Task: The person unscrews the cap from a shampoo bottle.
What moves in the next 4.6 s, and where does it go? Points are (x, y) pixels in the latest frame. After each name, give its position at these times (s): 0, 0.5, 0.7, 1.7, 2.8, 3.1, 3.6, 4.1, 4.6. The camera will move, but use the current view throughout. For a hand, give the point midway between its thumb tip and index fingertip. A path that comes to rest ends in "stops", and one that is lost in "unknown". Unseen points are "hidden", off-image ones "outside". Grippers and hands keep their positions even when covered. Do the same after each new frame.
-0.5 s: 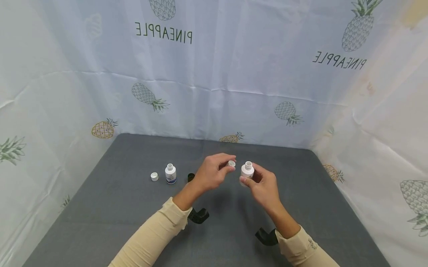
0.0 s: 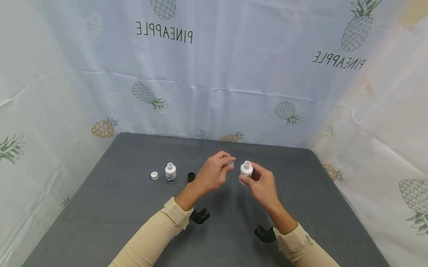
white screw cap: (231, 164) (233, 166) (233, 166) (231, 169) (230, 173) (230, 173) (230, 175) stops
left hand: (235, 165) (237, 166) (237, 167) (235, 169) (235, 172) (234, 174) (234, 175) stops

